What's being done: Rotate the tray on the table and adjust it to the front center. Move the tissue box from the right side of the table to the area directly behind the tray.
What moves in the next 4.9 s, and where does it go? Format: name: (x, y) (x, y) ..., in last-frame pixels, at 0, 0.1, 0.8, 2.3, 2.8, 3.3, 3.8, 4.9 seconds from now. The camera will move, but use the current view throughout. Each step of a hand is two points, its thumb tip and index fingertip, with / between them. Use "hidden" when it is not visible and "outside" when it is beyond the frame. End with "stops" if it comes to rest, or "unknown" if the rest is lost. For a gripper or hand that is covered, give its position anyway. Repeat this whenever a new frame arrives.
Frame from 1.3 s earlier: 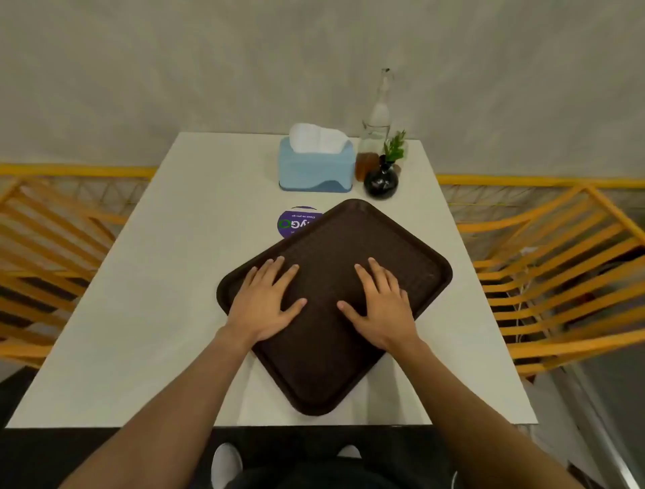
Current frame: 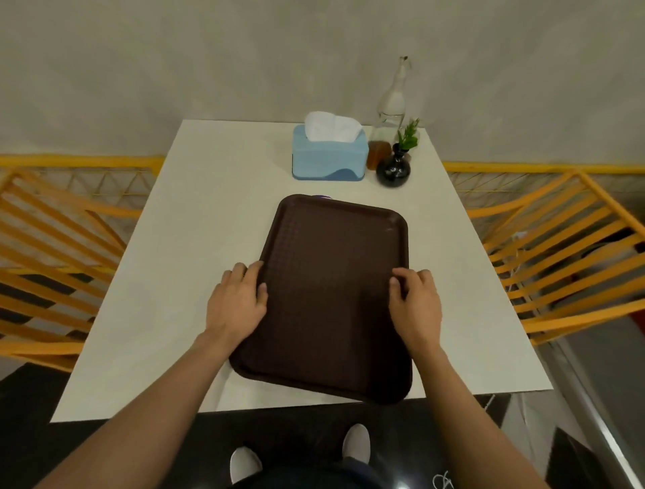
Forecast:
dark brown tray: (331, 289) (332, 288) (284, 278) (217, 262) (219, 259) (215, 255) (214, 260) (207, 248)
left hand: (262, 285)/(258, 266) (261, 282)/(256, 262) (206, 298)/(199, 278) (131, 278)/(127, 253) (132, 273)/(129, 249) (132, 269)/(127, 244) (131, 259)/(125, 239) (314, 170)/(287, 137)
right hand: (395, 278)/(396, 270) (396, 290)/(408, 278) (349, 278)/(356, 261) (261, 262)/(285, 236) (264, 259)/(287, 233) (260, 254)/(284, 230) (259, 255)/(284, 231) (342, 166)/(369, 141)

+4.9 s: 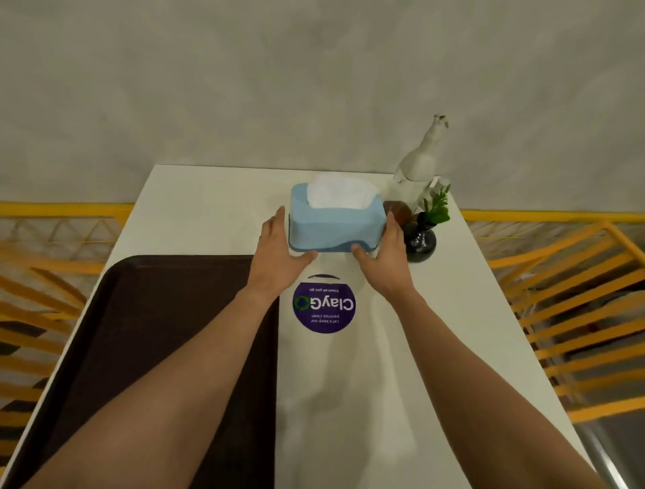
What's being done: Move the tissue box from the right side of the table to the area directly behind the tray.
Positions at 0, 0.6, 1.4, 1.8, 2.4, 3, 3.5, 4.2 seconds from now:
light blue tissue box: (337, 218) (336, 217) (262, 193) (163, 186) (152, 194) (170, 170) (178, 165) (181, 164)
left hand: (318, 252)/(282, 207) (322, 243)/(299, 219) (246, 219)/(216, 192) (144, 214)/(113, 185) (139, 218)/(116, 193) (155, 200)/(130, 168) (154, 195)/(130, 168) (153, 193)/(131, 171)
right hand: (353, 245)/(386, 213) (349, 248)/(379, 219) (283, 222)/(304, 193) (192, 218)/(217, 188) (174, 218)/(200, 191) (190, 191)/(212, 165) (205, 190)/(221, 175) (207, 189)/(225, 180)

